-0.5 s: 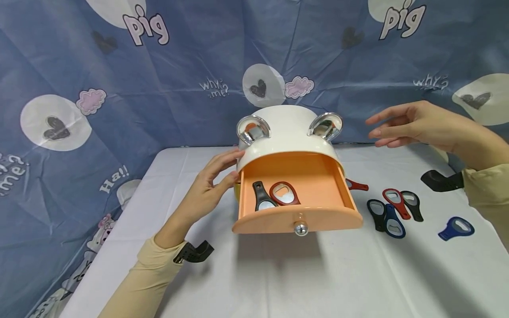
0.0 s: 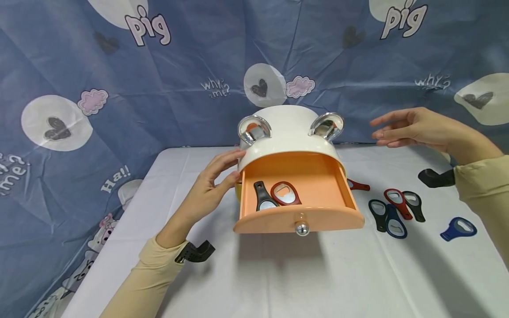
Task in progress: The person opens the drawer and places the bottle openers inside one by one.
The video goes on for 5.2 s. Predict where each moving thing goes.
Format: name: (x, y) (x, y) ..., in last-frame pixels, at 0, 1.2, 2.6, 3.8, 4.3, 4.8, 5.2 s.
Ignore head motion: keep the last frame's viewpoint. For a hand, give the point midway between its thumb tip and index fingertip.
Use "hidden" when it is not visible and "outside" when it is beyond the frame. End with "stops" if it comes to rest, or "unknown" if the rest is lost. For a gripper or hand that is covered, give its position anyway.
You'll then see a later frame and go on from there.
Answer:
right hand: (368, 132) (349, 162) (343, 183) (345, 183) (346, 183) (350, 180) (357, 173)

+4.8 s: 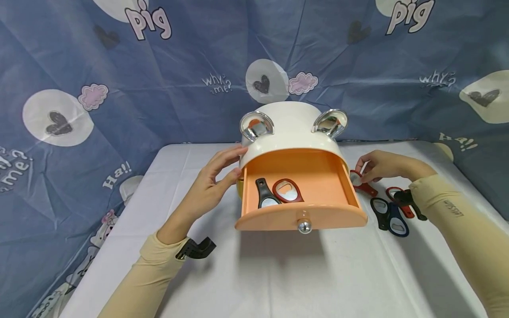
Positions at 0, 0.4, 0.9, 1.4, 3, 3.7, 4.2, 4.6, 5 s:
red bottle opener: (361, 183) (366, 177) (374, 167) (379, 156) (350, 158) (326, 174) (321, 182) (317, 186) (315, 187)
right hand: (353, 179) (360, 171) (369, 161) (377, 148) (349, 147) (323, 167) (316, 178) (313, 180) (320, 173)

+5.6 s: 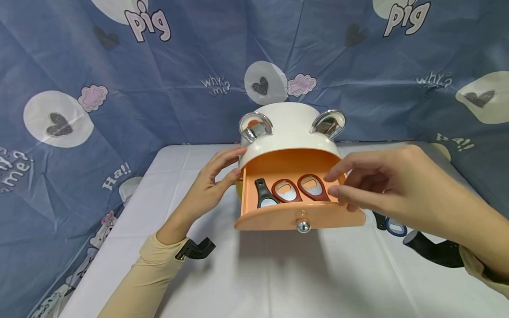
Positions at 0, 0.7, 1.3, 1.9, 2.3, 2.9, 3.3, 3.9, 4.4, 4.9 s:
orange drawer with silver knob: (299, 200) (299, 200) (298, 194) (295, 178) (293, 171) (292, 165) stops
right hand: (325, 191) (292, 238) (293, 229) (290, 203) (288, 190) (285, 180) (285, 181) (289, 194) (291, 203) (288, 200)

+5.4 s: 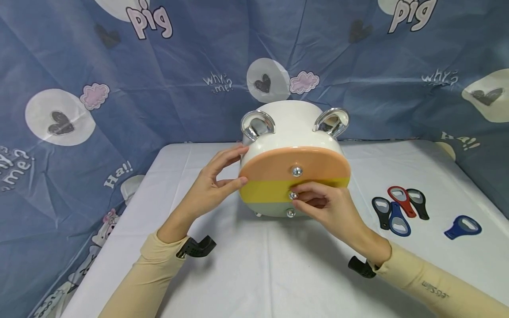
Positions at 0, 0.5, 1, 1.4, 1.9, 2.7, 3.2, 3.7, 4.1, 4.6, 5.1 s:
yellow drawer with silver knob: (293, 192) (293, 192) (295, 198) (297, 207) (300, 215) (300, 221) stops
right hand: (288, 200) (287, 201) (288, 213) (291, 231) (294, 249) (296, 264) (297, 265) (317, 260) (345, 234) (389, 192) (430, 177)

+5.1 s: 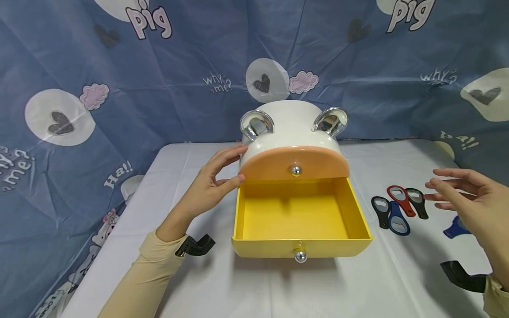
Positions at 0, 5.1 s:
blue bottle opener: (457, 229) (449, 199)
right hand: (429, 176) (453, 188)

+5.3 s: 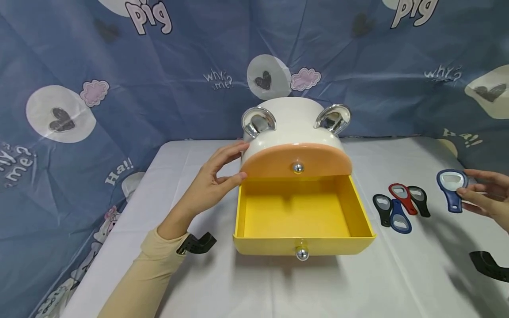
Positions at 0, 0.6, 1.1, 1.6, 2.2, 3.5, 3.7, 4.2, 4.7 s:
blue bottle opener: (453, 187) (418, 165) (371, 160) (326, 172) (288, 185) (266, 216) (265, 217) (264, 219) (261, 222)
right hand: (454, 180) (422, 160) (371, 152) (323, 165) (282, 180) (252, 209) (251, 209) (251, 213) (251, 217)

